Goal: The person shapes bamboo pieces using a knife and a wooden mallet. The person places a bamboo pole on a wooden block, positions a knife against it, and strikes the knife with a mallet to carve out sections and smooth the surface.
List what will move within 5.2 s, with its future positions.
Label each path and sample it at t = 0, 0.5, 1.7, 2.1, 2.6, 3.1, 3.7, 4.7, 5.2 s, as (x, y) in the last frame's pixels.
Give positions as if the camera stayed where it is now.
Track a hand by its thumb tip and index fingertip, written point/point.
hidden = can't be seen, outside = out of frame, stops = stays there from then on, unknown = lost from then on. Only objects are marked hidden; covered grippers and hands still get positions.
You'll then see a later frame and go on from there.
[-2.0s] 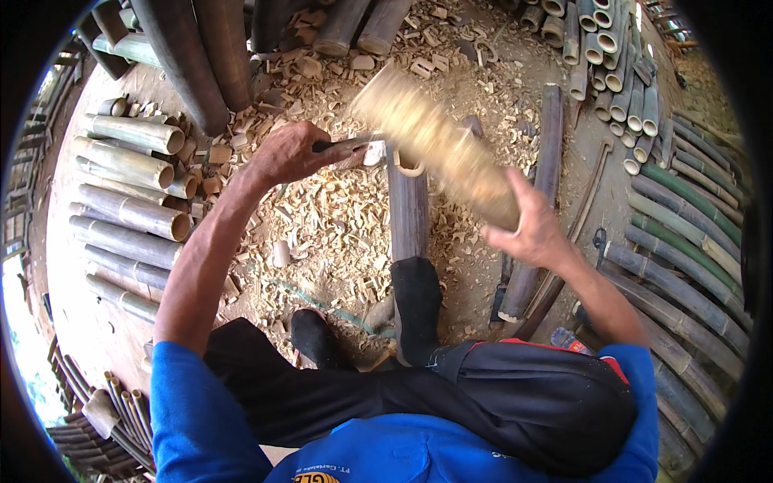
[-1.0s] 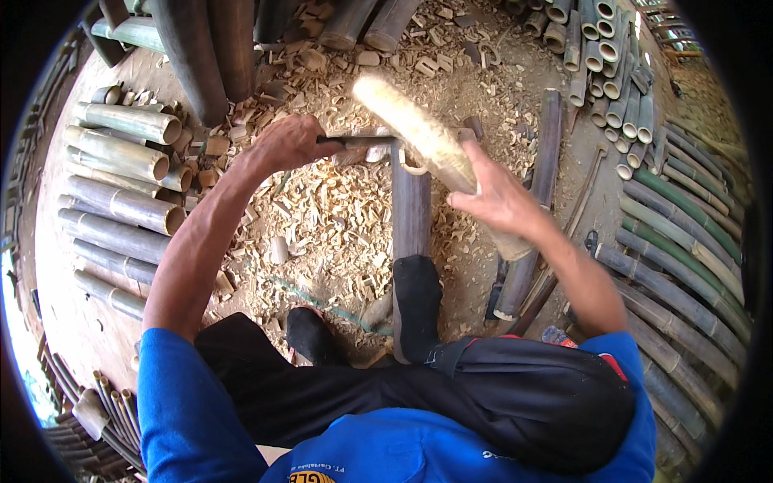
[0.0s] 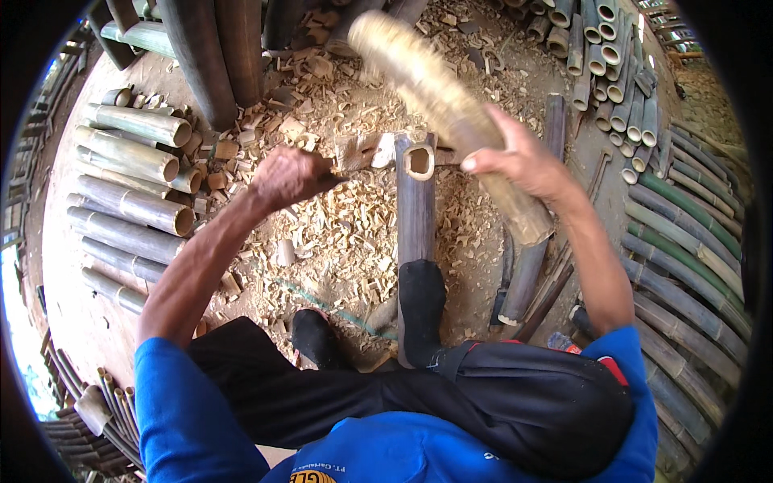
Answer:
frayed wooden mallet: (459, 121) (499, 132) (480, 202) (502, 226) (521, 195) (431, 166) (436, 242) (426, 260) (444, 243)
long straight knife: (329, 181) (378, 144) (374, 150) (372, 149) (354, 179) (349, 189) (364, 184) (328, 133) (374, 182)
left hand: (347, 185)/(316, 181) (371, 157)/(341, 164) (367, 160)/(331, 165) (364, 162)/(328, 170) (357, 185)/(336, 180) (328, 196)/(319, 190) (317, 184)/(319, 188) (328, 146)/(322, 156) (336, 181)/(338, 181)
right hand: (466, 164)/(479, 113) (484, 180)/(513, 133) (471, 222)/(488, 198) (500, 252)/(515, 218) (510, 233)/(519, 195) (476, 205)/(482, 164) (470, 213)/(450, 185) (466, 254)/(441, 221) (487, 217)/(471, 191)

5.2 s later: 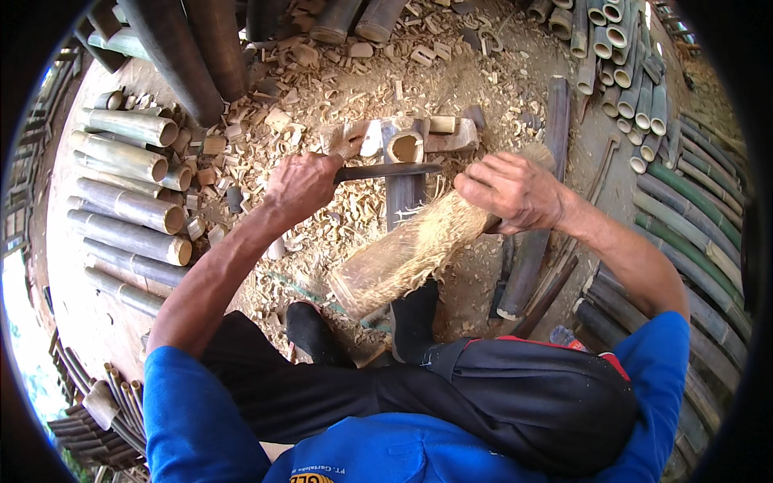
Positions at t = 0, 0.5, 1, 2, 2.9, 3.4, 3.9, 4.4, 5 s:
frayed wooden mallet: (435, 235) (460, 172) (467, 163) (530, 116) (511, 222) stops
long straight knife: (362, 171) (354, 171) (358, 167) (378, 129) (279, 147) stops
dark bamboo pole with carved hole: (406, 199) (406, 199) (406, 199) (406, 199) (406, 199) (406, 199) (406, 199) (424, 222) (404, 244)
small pale bamboo offcut: (442, 124) (442, 124) (442, 124) (442, 124) (449, 76) hidden hidden hidden hidden
left hand: (324, 171)/(326, 171) (326, 169)/(328, 165) (325, 166)/(326, 161) (362, 145)/(345, 151) (372, 233)/(369, 230) (287, 237)/(280, 221) (229, 195)/(218, 190) (407, 223)/(399, 224) (406, 203)/(382, 194)
right hand: (482, 208)/(462, 180) (494, 184)/(473, 148) (491, 165)/(482, 143) (516, 155)/(529, 128) (456, 79)/(458, 78) (485, 114)/(484, 106) (502, 213)/(521, 204) (493, 248)/(509, 248) (485, 247)/(500, 247)

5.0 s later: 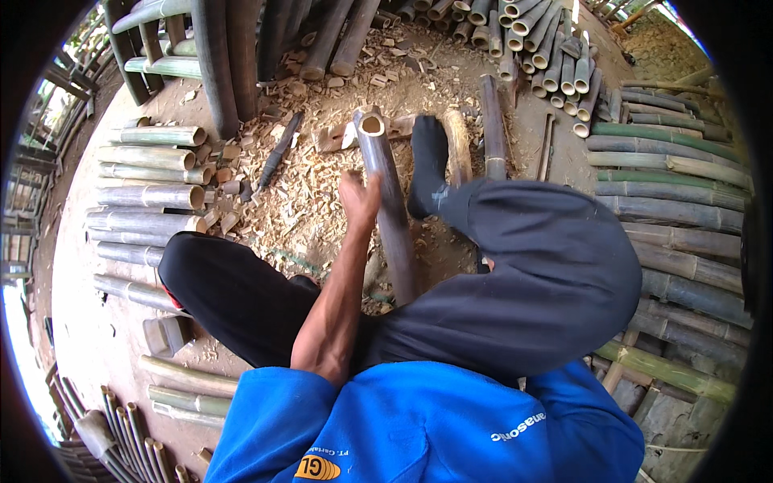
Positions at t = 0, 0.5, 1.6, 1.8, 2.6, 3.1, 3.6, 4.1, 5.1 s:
curved carving knife with wrapped handle: hidden hidden (546, 194) (577, 196) (409, 106) (417, 154) (395, 125) (411, 107) (398, 135)
dark bamboo pole with carved hole: (389, 205) (389, 174) stops
left hand: (386, 174)/(368, 177) (290, 148)/(293, 123) (184, 253)/(179, 268) (196, 254)/(188, 258) (474, 132)/(483, 108) (430, 168)/(449, 147) (430, 132)/(428, 87) (429, 122)/(426, 77) (435, 137)/(420, 89)
right hand: (463, 225)/(476, 223) (457, 224)/(470, 222) (539, 213)/(551, 208) (567, 200)/(568, 196) (421, 141)/(414, 126) (420, 165)/(422, 157) (428, 130)/(431, 125) (424, 121)/(419, 113) (432, 143)/(424, 133)

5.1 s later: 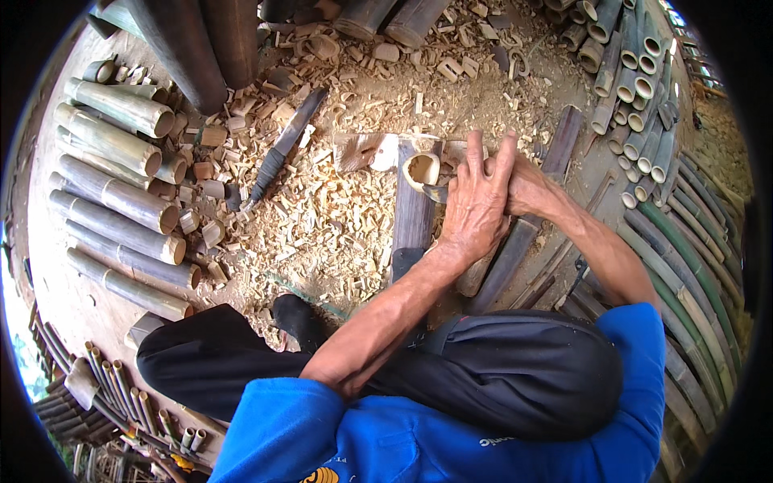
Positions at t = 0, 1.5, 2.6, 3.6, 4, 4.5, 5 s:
curved carving knife with wrapped handle: (444, 193) (374, 226) (388, 217) (369, 204) (361, 207) (376, 190) (361, 190)
left hand: (489, 205)/(504, 136) (329, 247)/(335, 224) (337, 230)/(339, 215) (340, 237)/(323, 228) (352, 246)/(327, 237) (347, 219)/(331, 205) (326, 220)/(314, 204)
right hand: (480, 198)/(475, 175) (411, 196)/(387, 206) (413, 199)/(390, 205) (407, 176)/(389, 178) (395, 175)/(381, 179) (409, 171)/(396, 171) (400, 173)/(385, 171)

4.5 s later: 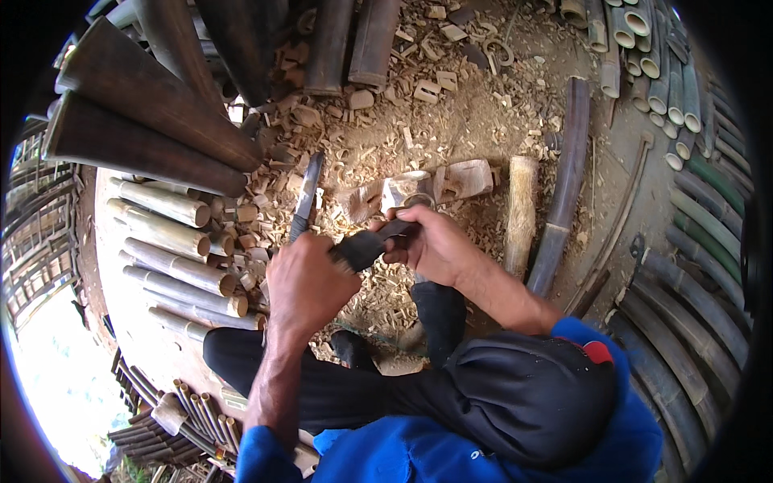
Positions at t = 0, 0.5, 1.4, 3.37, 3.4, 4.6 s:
curved carving knife with wrapped handle: (372, 243) (360, 245) (371, 250) (435, 203) (438, 201) (463, 180)
left hand: (347, 276)/(334, 265) (335, 277)/(324, 265) (352, 282)/(337, 274) (492, 201)/(499, 148) (496, 210)/(509, 159) (477, 182)/(466, 118)
right hand: (403, 215)/(390, 219) (393, 220)/(378, 223) (387, 220)/(376, 226) (476, 182)/(483, 175) (482, 187)/(488, 182) (464, 165)/(465, 156)

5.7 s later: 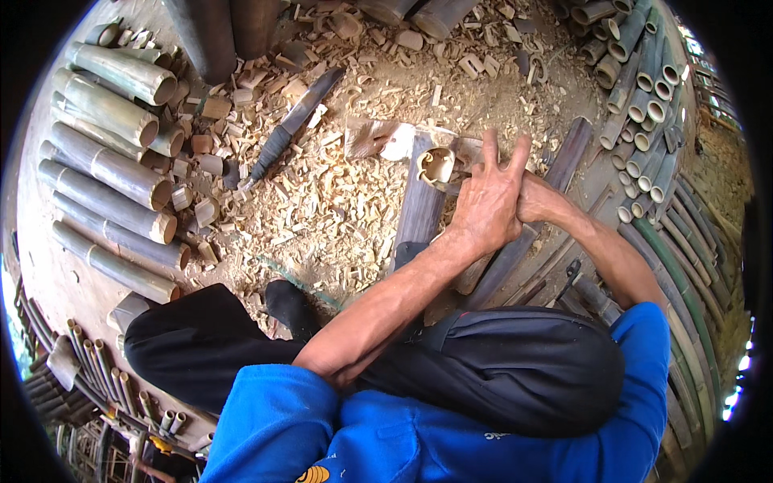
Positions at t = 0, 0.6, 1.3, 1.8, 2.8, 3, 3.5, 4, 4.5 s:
curved carving knife with wrapped handle: (452, 188) (489, 237) (432, 235) (373, 165) (395, 235) (438, 237) (376, 190) (375, 183) (420, 223)
left hand: (502, 213)/(517, 141) (482, 239)/(504, 189) (410, 280)/(409, 214) (320, 180)/(326, 167) (375, 274)/(362, 249) (443, 272)/(422, 257) (337, 216)/(325, 202) (342, 209)/(328, 182) (390, 276)/(382, 263)
right hand: (483, 211)/(475, 188) (460, 223)/(455, 199) (442, 217)/(421, 214) (404, 169)/(382, 169) (419, 201)/(405, 214) (435, 200)/(435, 219) (411, 168)/(391, 172) (402, 158)/(384, 167) (419, 210)/(399, 209)

